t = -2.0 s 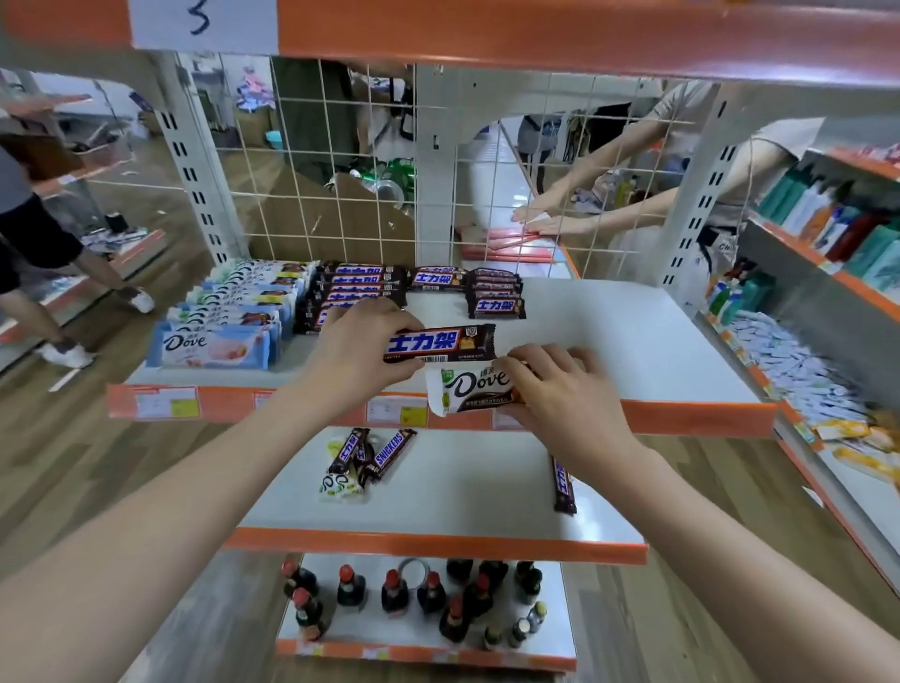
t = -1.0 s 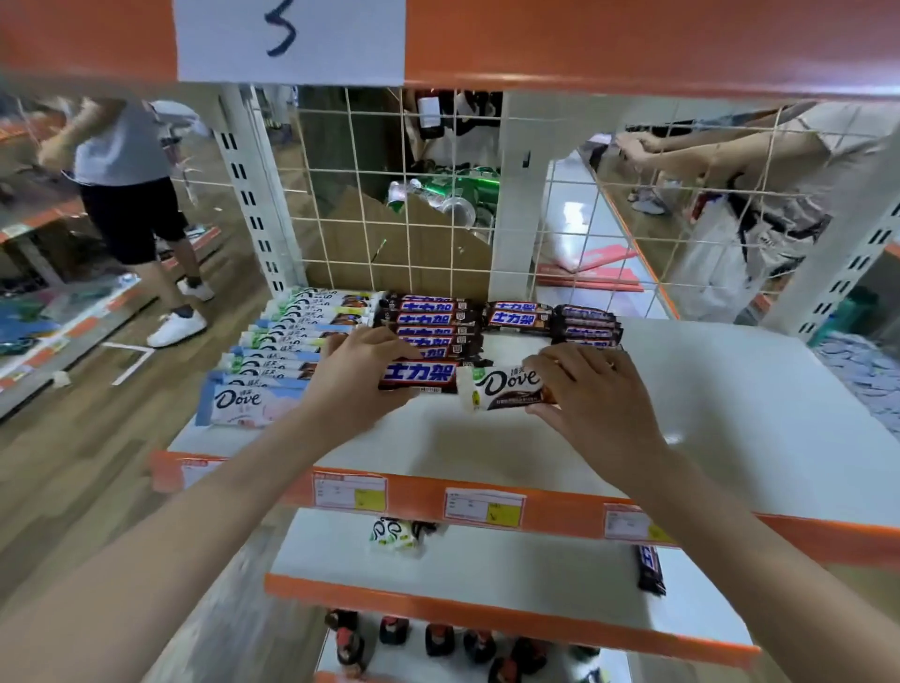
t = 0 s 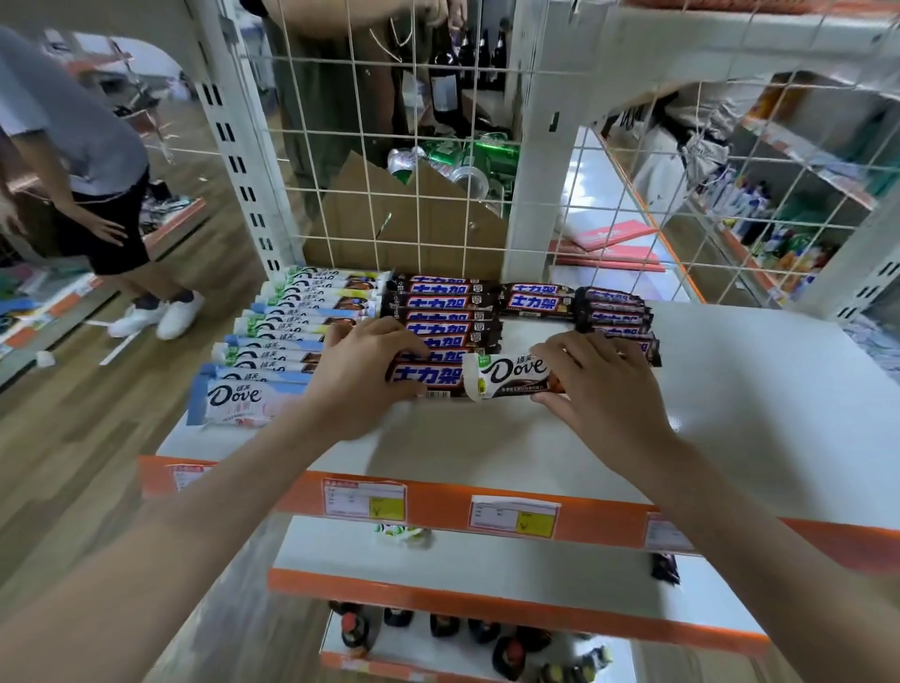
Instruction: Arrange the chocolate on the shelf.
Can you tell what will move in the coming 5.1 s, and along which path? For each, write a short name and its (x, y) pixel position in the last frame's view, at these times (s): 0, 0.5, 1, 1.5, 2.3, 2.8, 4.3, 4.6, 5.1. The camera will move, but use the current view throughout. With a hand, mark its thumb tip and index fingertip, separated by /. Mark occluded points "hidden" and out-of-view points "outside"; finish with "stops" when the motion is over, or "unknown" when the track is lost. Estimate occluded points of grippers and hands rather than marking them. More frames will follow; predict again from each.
white and brown Dove bar: (519, 373) (504, 371) (375, 375) (268, 397) (252, 408) (264, 423) stops
left hand: (429, 380)/(425, 345) (419, 367)/(419, 336) (304, 377)/(302, 349) (192, 377)/(198, 357) (195, 391)/(196, 374) (281, 384)/(284, 358) (648, 632)/(633, 576) outside outside
right hand: (539, 396)/(548, 352) (524, 393)/(532, 346) (399, 406)/(404, 356) (289, 429)/(294, 379) (259, 437)/(265, 393) (349, 429)/(363, 381) (726, 642)/(778, 608) outside outside

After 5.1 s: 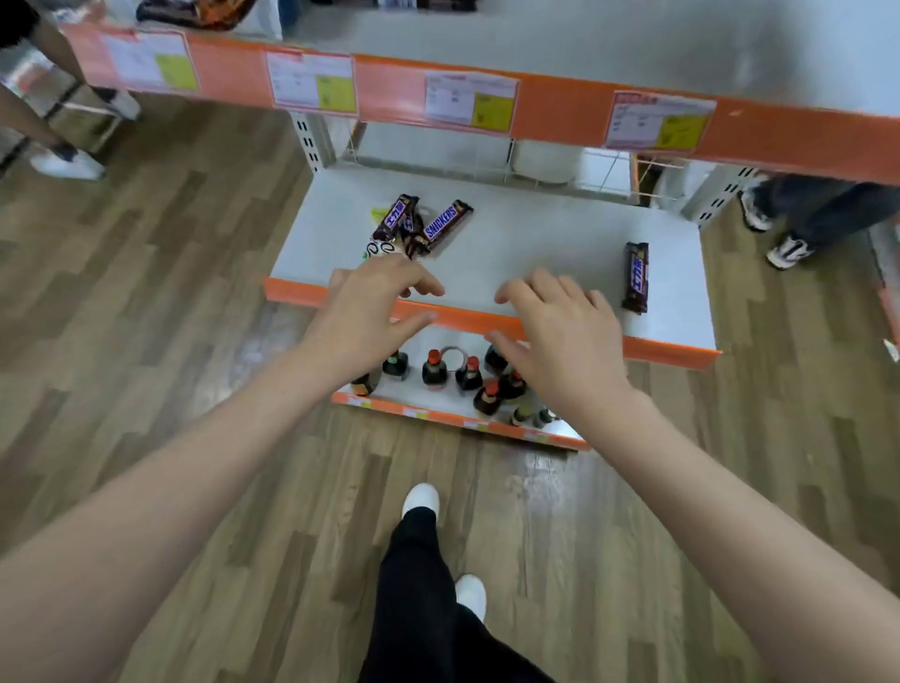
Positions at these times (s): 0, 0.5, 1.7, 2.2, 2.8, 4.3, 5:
slim brown Snickers bar: (395, 217) (395, 217) (397, 212) (408, 235) (412, 238) (443, 283) (471, 223)
brown Snickers bar: (442, 225) (442, 225) (438, 217) (430, 264) (452, 263) (485, 322) (571, 296)
left hand: (436, 314)/(441, 293) (395, 289)/(400, 273) (399, 228)/(386, 210) (386, 249)/(394, 228) (385, 250)/(398, 230) (438, 289)/(437, 269) (466, 237)/(467, 195)
right hand: (498, 333)/(514, 303) (454, 313)/(458, 284) (442, 252)/(426, 223) (427, 290)/(439, 268) (447, 263)/(463, 257) (499, 324)/(494, 300) (591, 313)/(589, 275)

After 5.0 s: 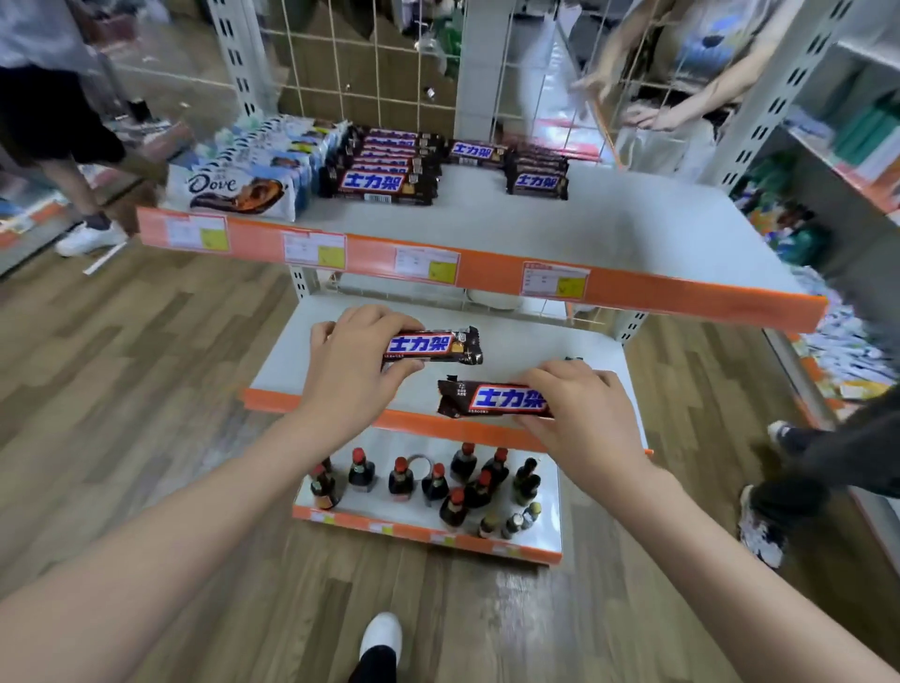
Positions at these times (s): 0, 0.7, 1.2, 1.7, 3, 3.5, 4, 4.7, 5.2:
slim brown Snickers bar: (426, 345) (440, 201) (454, 175) (472, 161) (474, 167) (472, 153) stops
brown Snickers bar: (501, 399) (504, 251) (521, 218) (547, 195) (531, 177) (510, 162) (424, 154) (371, 193) (367, 195)
left hand: (422, 356)/(423, 326) (432, 201)/(430, 166) (449, 167)/(448, 144) (472, 150)/(473, 130) (473, 158)/(474, 136) (464, 143)/(464, 112) (366, 136)/(365, 98) (309, 169)/(315, 139) (322, 165)/(325, 132)
right hand: (519, 412)/(515, 383) (527, 266)/(523, 229) (531, 220)/(531, 193) (556, 199)/(557, 171) (539, 173)/(536, 148) (505, 162)/(514, 138) (428, 153)/(426, 122) (374, 194)/(372, 166) (365, 186)/(368, 160)

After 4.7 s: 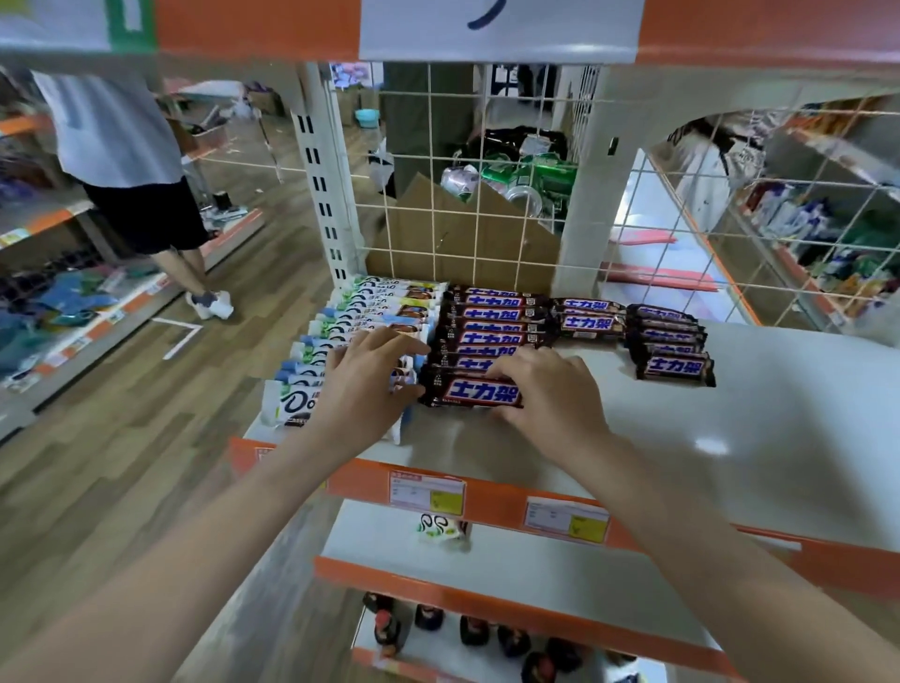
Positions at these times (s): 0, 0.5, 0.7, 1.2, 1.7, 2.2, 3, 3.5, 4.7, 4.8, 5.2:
left hand: (417, 381)/(424, 345) (431, 376)/(435, 336) (444, 379)/(449, 337) (513, 395)/(520, 355) (581, 453)/(585, 410) (634, 639)/(620, 569) outside outside/(492, 662) (444, 543)/(435, 522) (445, 536)/(433, 517) (446, 528)/(428, 514)
right hand: (490, 404)/(486, 368) (481, 400)/(483, 366) (493, 400)/(499, 364) (567, 410)/(583, 384) (637, 457)/(642, 426) (679, 636)/(674, 588) outside outside/(544, 682) (466, 552)/(464, 533) (463, 548)/(460, 525) (454, 557)/(445, 526)

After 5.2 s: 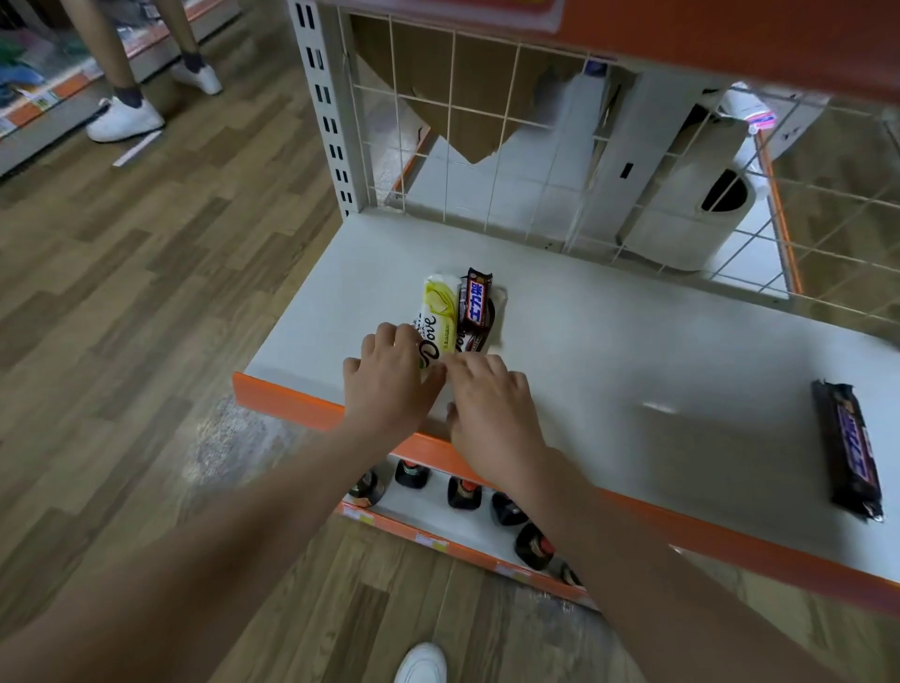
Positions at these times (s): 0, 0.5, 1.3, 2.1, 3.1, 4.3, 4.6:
white and blue Dove bar: hidden (435, 309) (435, 316) (428, 336) (522, 460) hidden hidden
white and yellow Dove bar: (437, 321) (467, 332) (490, 373) (494, 391) (672, 617) hidden hidden
small brown Snickers bar: (475, 306) (523, 324) (547, 362) stops
left hand: (444, 355)/(416, 335) (443, 381)/(429, 336) (442, 333)/(415, 312) (420, 354)/(394, 341) (462, 574)/(468, 491) unknown
right hand: (452, 398)/(442, 352) (473, 370)/(441, 323) (478, 399)/(480, 348) (497, 429)/(513, 398) (639, 609)/(648, 517) unknown

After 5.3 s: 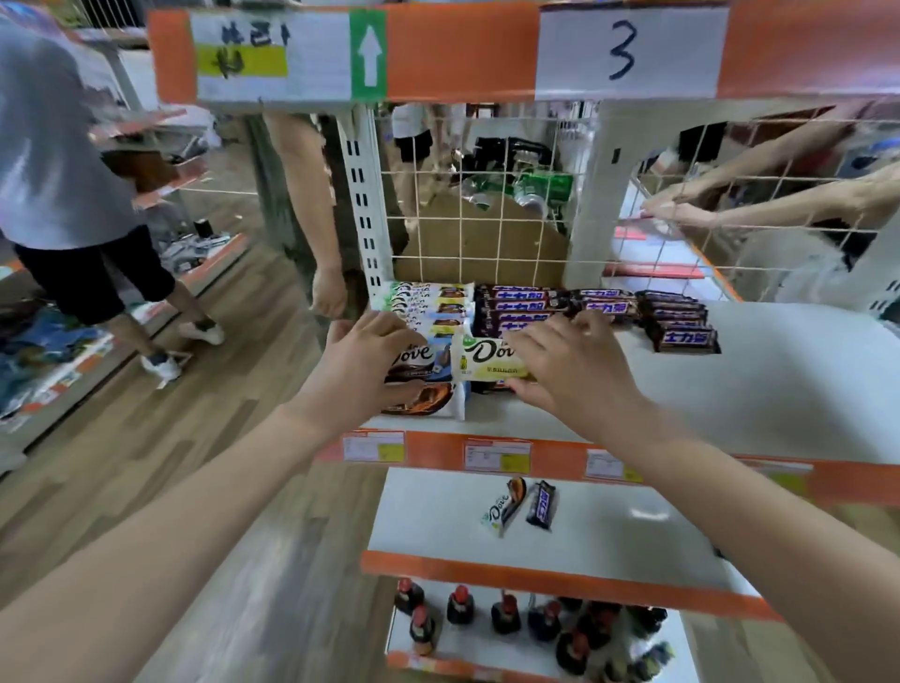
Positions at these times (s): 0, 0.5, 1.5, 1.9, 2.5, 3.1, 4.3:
white and blue Dove bar: (419, 358) (406, 392) (371, 391) hidden hidden hidden hidden
white and yellow Dove bar: (501, 358) (473, 358) (409, 382) (383, 390) (372, 398) (384, 402) (453, 410)
left hand: (423, 388)/(423, 345) (394, 410)/(398, 366) (380, 397)/(382, 370) (348, 385)/(370, 365) (349, 370)/(369, 364) (378, 376)/(396, 363) (693, 398)/(695, 382)
right hand: (514, 381)/(522, 339) (490, 380)/(498, 338) (433, 404)/(441, 368) (407, 415)/(415, 378) (397, 414)/(401, 383) (415, 402)/(428, 383) (731, 412)/(728, 375)

